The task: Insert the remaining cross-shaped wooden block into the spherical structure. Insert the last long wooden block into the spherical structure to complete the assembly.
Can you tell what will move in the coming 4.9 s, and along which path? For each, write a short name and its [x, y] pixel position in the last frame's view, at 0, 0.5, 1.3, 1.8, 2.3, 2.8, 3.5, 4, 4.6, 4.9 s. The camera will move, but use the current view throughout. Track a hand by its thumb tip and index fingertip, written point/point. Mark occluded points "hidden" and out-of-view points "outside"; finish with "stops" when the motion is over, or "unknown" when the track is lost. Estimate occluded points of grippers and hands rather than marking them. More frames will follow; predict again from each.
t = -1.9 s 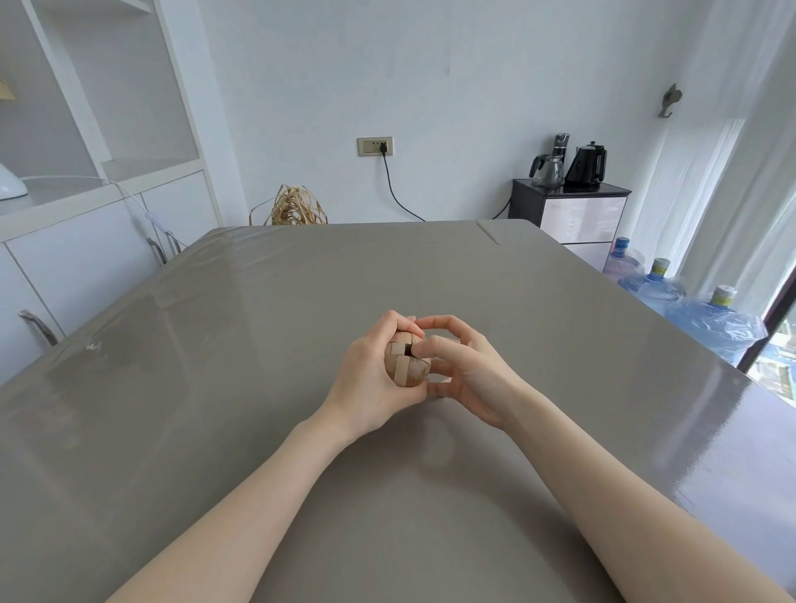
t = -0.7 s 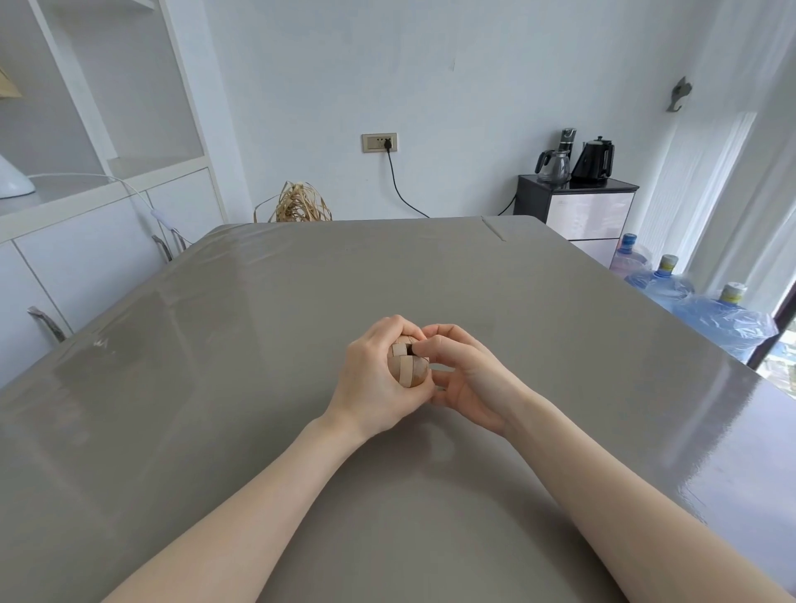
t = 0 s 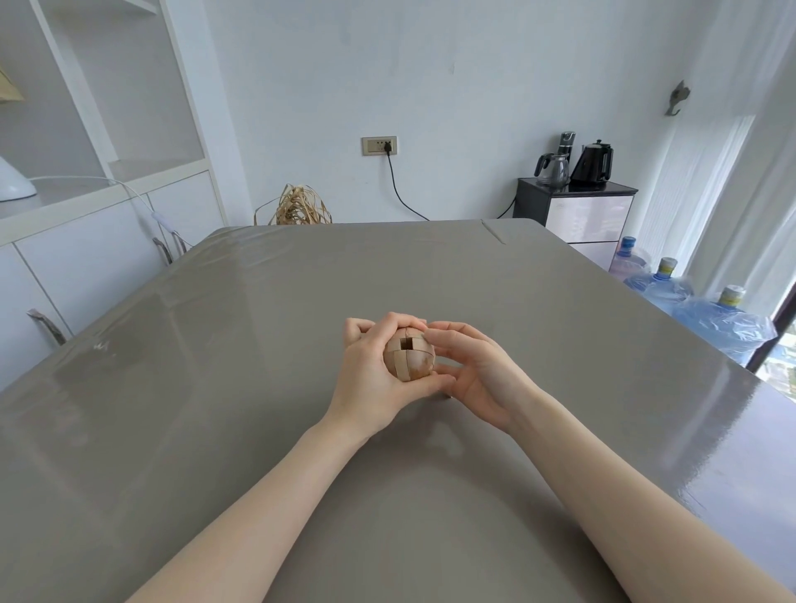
long wooden block: [454, 387] [454, 387] [454, 387] [454, 387] [454, 387] [454, 387] [454, 387] [470, 388] [450, 347] [428, 334]
small curved wooden piece: hidden hidden hidden hidden hidden hidden hidden [468, 350] [466, 329] [455, 308]
left hand: [456, 380]/[429, 328] [443, 386]/[416, 333] [425, 349]/[401, 325] [419, 351]/[403, 330] [412, 352]/[399, 331] [409, 342]/[397, 320] [452, 371]/[446, 369] [464, 394]/[447, 397] [436, 354]/[427, 361] [419, 341]/[415, 342]
right hand: [423, 337]/[421, 331] [421, 360]/[431, 327] [410, 377]/[411, 329] [402, 375]/[409, 336] [407, 377]/[412, 336] [404, 379]/[414, 329] [468, 349]/[451, 333] [469, 349]/[455, 343] [477, 335]/[476, 314] [462, 325]/[465, 306]

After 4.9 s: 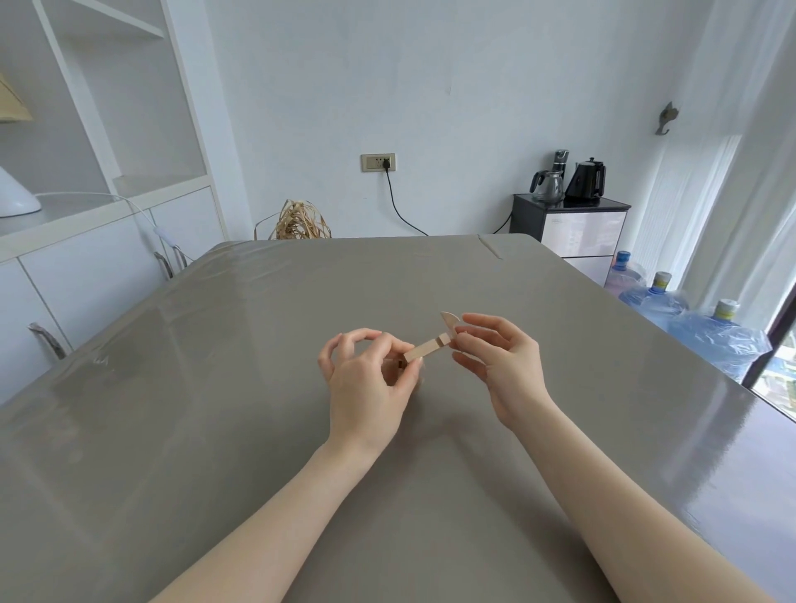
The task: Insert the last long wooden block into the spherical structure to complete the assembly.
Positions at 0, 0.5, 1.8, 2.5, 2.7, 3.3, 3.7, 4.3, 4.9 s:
long wooden block: [424, 349] [411, 338] [415, 340] [408, 347] [406, 349] [400, 356] [419, 350] [435, 344] [438, 345]
small curved wooden piece: [451, 323] [433, 322] [421, 330] [416, 342] [416, 342] [414, 331] [423, 328] [447, 324] [447, 325]
left hand: [416, 355]/[412, 356] [409, 346]/[401, 346] [422, 339]/[408, 318] [414, 343]/[415, 344] [413, 342]/[414, 342] [395, 325]/[402, 320] [396, 331]/[402, 322] [414, 387]/[415, 342] [421, 380]/[418, 346]
right hand: [458, 339]/[461, 321] [444, 337]/[448, 316] [434, 341]/[429, 315] [421, 353]/[461, 327] [425, 353]/[466, 331] [409, 362]/[405, 336] [415, 363]/[417, 328] [429, 357]/[438, 323] [431, 358]/[442, 325]

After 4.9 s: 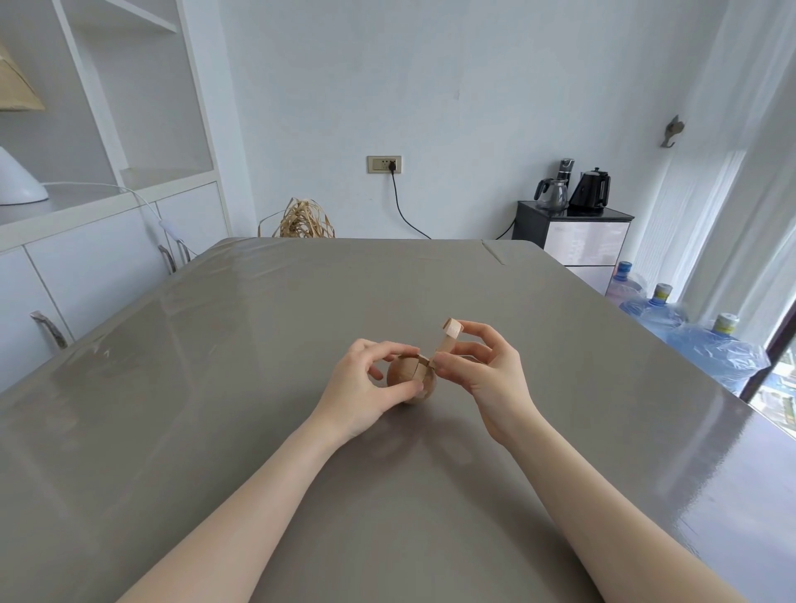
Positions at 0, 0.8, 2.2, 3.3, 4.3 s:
long wooden block: [443, 348] [440, 351] [427, 361] hidden hidden
small curved wooden piece: [451, 328] [449, 332] [440, 342] [423, 362] [427, 375]
left hand: [423, 382]/[422, 349] [437, 407]/[429, 360] [437, 409]/[424, 366] [440, 405]/[416, 348] [441, 407]/[423, 337]
right hand: [434, 361]/[446, 329] [433, 361]/[442, 331] [427, 365]/[434, 334] [433, 345]/[414, 356] [425, 348]/[398, 363]

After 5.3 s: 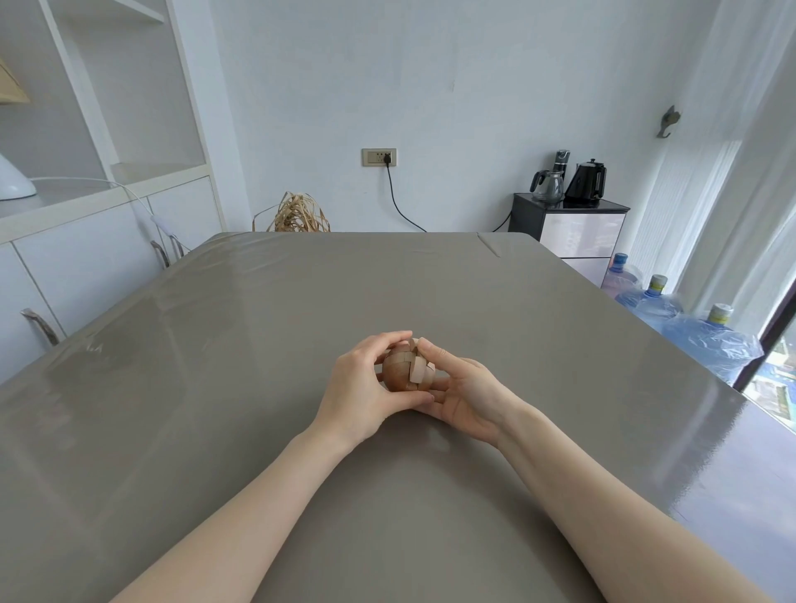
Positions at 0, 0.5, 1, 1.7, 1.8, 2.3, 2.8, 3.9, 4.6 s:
small curved wooden piece: [419, 368] [420, 367] [419, 371] [418, 367] [416, 368] [407, 371] [404, 373] [408, 361] [416, 362]
left hand: [433, 396]/[416, 332] [429, 394]/[419, 334] [433, 395]/[422, 331] [437, 382]/[415, 326] [444, 385]/[416, 325] [437, 380]/[425, 351] [437, 378]/[420, 351] [425, 385]/[404, 333] [426, 390]/[411, 332]
right hand: [415, 342]/[391, 362] [417, 347]/[391, 358] [416, 350]/[393, 365] [417, 344]/[396, 356] [417, 343]/[395, 360] [407, 349]/[391, 370] [403, 352]/[405, 381] [404, 371]/[409, 360] [405, 378]/[411, 356]

